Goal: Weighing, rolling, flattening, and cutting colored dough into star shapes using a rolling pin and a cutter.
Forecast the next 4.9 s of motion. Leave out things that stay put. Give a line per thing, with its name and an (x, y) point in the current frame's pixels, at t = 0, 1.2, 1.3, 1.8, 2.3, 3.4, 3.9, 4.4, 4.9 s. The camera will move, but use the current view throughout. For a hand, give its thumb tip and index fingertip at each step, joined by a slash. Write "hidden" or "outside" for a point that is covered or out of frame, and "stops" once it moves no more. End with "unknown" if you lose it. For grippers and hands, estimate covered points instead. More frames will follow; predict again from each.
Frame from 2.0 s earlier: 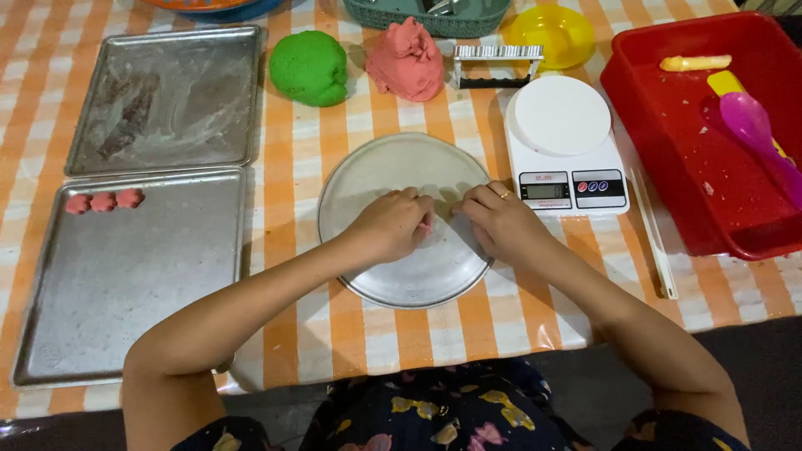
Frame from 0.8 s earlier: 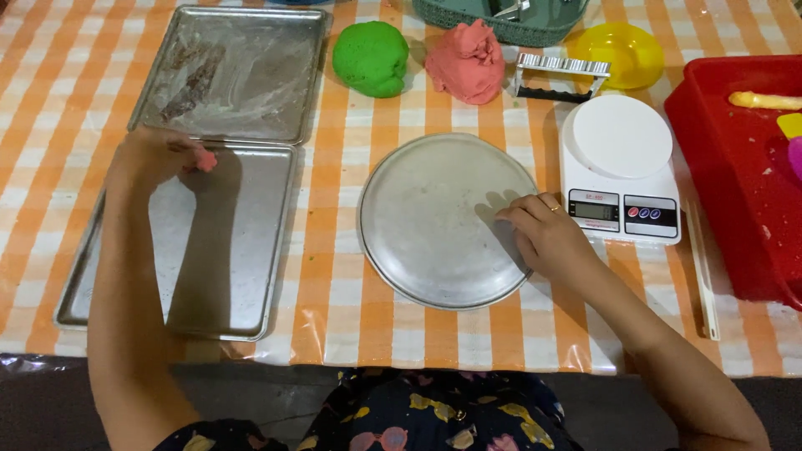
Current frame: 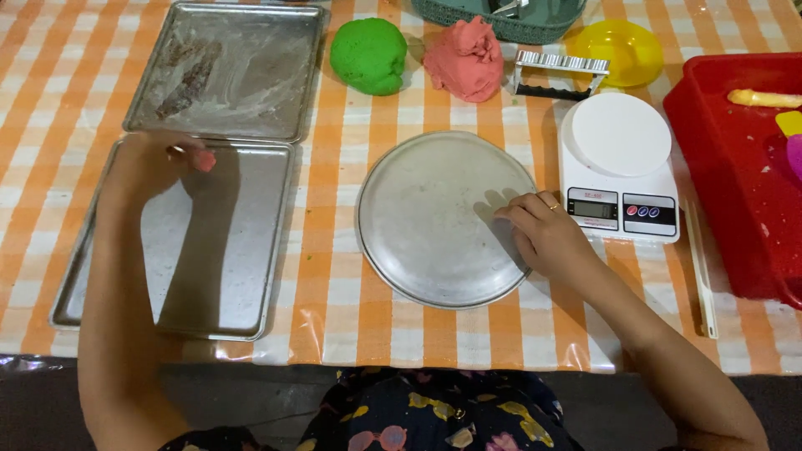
large pink dough lump: (465, 59) (465, 59) (465, 59) (507, 59) (526, 49) stops
small pink dough portion: hidden hidden hidden hidden (448, 82) hidden (623, 134) stops
white spatula: (699, 267) (699, 267) (699, 267) (699, 267) (699, 267) (699, 267) (699, 267) (699, 267) (693, 246)
left hand: (183, 159)/(202, 154) (501, 53)/(483, 14) (522, 29)/outside (481, 31)/(494, 17) (451, 28)/(431, 75) (649, 134)/(668, 117) (516, 31)/(526, 41) (180, 85)/(184, 131) (230, 42)/(261, 69)
right hand: (521, 223)/(496, 215) (523, 225)/(501, 216) (522, 224)/(500, 216) (519, 223)/(501, 215) (517, 226)/(498, 215) (728, 157)/(722, 150) (721, 211)/(689, 222) (735, 341)/(712, 347) (687, 282)/(700, 266)

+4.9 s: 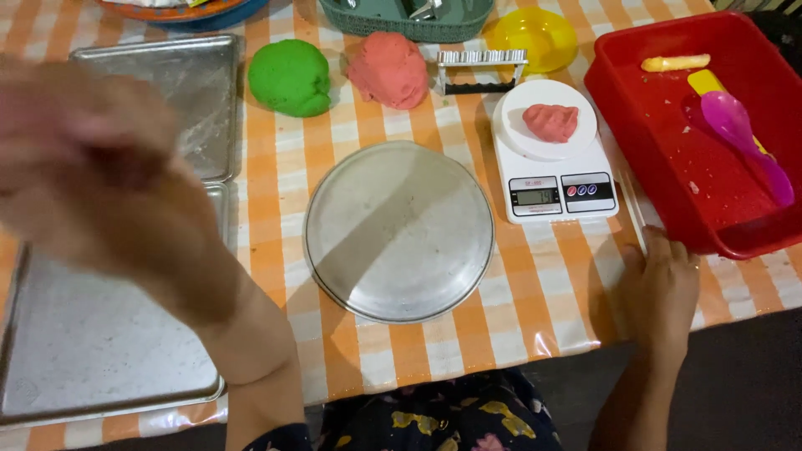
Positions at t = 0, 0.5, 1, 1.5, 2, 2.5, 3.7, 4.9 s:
white spatula: (634, 215) (696, 235) (417, 66) (381, 73) (366, 73) (382, 89) (650, 195) (663, 140)
left hand: (66, 115)/(118, 136) (389, 90)/(375, 52) (398, 112)/(355, 42) (364, 94)/(357, 59) (355, 90)/(360, 83) (350, 93)/(355, 87) (368, 60)/(360, 105) (311, 21)/outside
right hand: (634, 251)/(643, 234) (719, 307)/(720, 316) (449, 127)/(439, 80) (405, 127)/(393, 83) (389, 118)/(381, 86) (414, 130)/(407, 123) (653, 247)/(663, 212) (632, 212)/(648, 208)

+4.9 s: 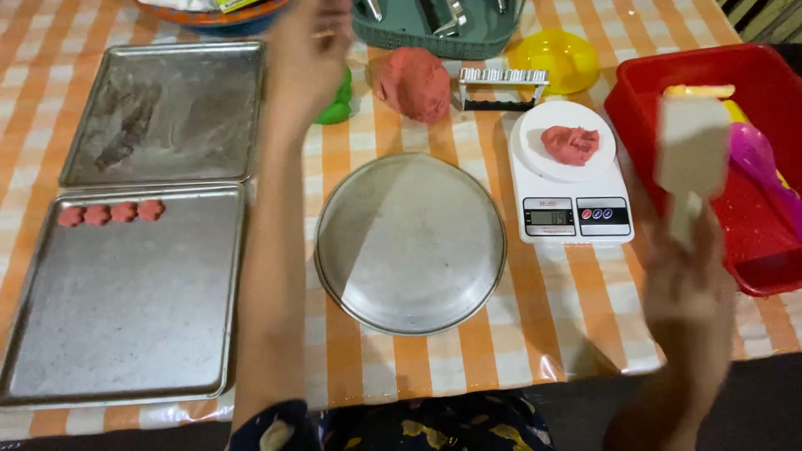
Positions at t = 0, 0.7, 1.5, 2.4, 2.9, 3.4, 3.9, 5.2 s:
large pink dough lump: (414, 84) (426, 78) (427, 76) (419, 77) (430, 81) stops
white spatula: (688, 175) (408, 71) (401, 81) (403, 100) (455, 120) (701, 189) (693, 220) (656, 217)
tiny pink dough scrap: hidden hidden hidden hidden (431, 42) (572, 102) (562, 114) (562, 114)
left hand: (340, 38)/(347, 13) (414, 120)/(392, 69) (389, 106)/(393, 103) (384, 101)/(381, 101) (436, 42)/(431, 30) (570, 101)/(573, 112) (448, 61)/(457, 51) (405, 54)/(413, 58)
right hand: (651, 245)/(669, 242) (436, 124)/(424, 75) (420, 128)/(415, 98) (436, 137)/(424, 122) (495, 146)/(468, 113) (712, 235)/(712, 190) (692, 269)/(703, 234) (650, 266)/(660, 238)

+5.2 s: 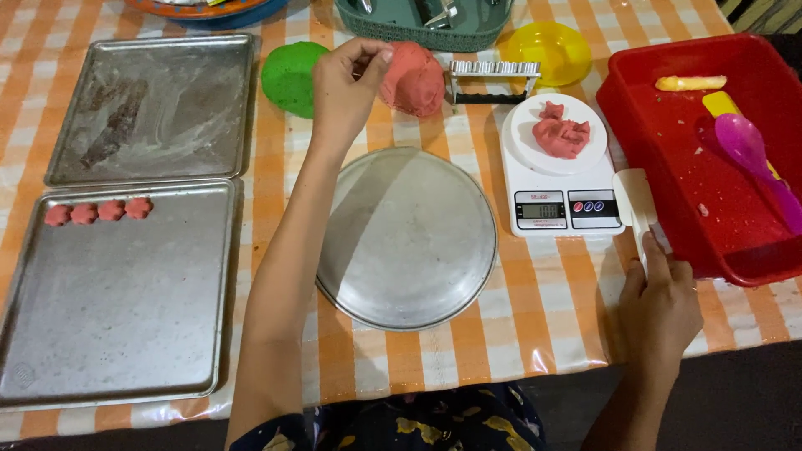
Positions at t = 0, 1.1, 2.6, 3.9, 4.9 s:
small pink dough portion: (560, 137) (534, 117) (433, 178) (409, 184) (486, 159)
white spatula: (643, 219) (649, 287) stops
left hand: (387, 53)/(395, 56) (453, 60)/(469, 48) (401, 111)/(360, 17) (360, 97)/(396, 144) (514, 202)/(464, 166)
right hand: (640, 265)/(650, 237) (548, 78)/(554, 117) (446, 145)/(437, 73) (444, 188)/(431, 172) (575, 114)/(514, 142)

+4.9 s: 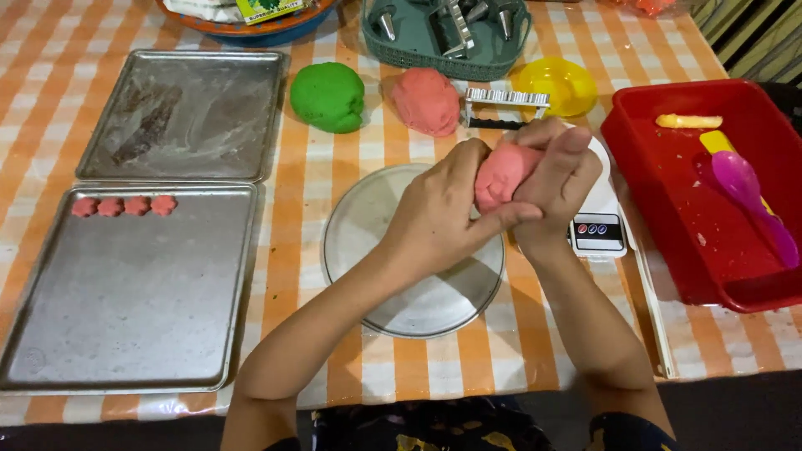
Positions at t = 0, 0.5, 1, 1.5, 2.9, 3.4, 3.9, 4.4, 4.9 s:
small pink dough portion: (504, 175) (492, 201) (491, 201) (457, 177) (454, 203) (451, 221) (426, 226) (476, 190) (451, 208)
left hand: (531, 213)/(483, 180) (484, 171)/(471, 212) (419, 169)/(472, 145) (469, 158)/(481, 134) (471, 183)/(476, 171) (457, 152)/(455, 210) (372, 129)/(427, 102) (441, 166)/(457, 167) (430, 152)/(416, 97)
right hand: (588, 138)/(530, 162) (557, 126)/(491, 119) (567, 135)/(496, 181) (564, 129)/(535, 93) (499, 151)/(500, 119) (486, 193)/(472, 122) (437, 218)/(423, 231) (529, 152)/(486, 187) (459, 164)/(431, 155)

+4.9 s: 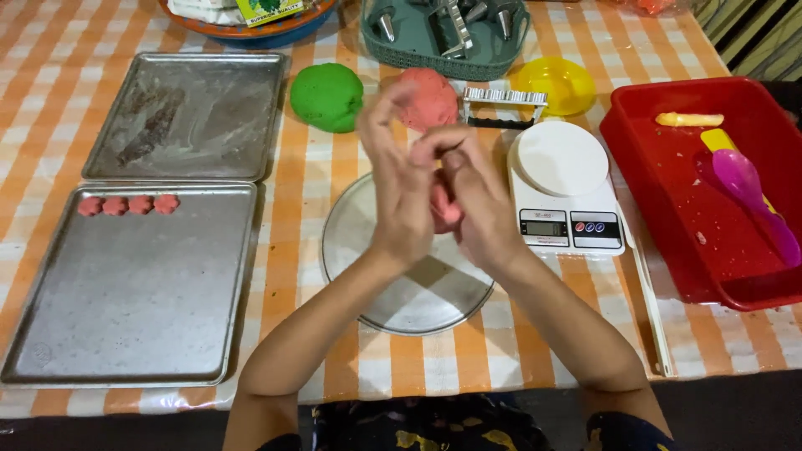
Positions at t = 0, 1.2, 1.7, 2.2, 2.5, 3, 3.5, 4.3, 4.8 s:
small pink dough portion: (444, 203) (457, 198) (465, 205) (473, 212) (470, 218) (464, 230) hidden hidden (458, 230)
left hand: (421, 147)/(409, 93) (471, 157)/(465, 95) (410, 198)/(423, 75) (484, 211)/(485, 121) (388, 131)/(446, 93) (443, 176)/(463, 186) (442, 249)/(437, 111) (324, 132)/(322, 51) (502, 220)/(514, 159)
right hand: (451, 159)/(424, 151) (503, 132)/(465, 96) (457, 260)/(436, 231) (524, 166)/(506, 188) (405, 254)/(415, 162) (541, 160)/(500, 79) (466, 237)/(451, 221) (422, 279)/(389, 274) (500, 125)/(497, 58)

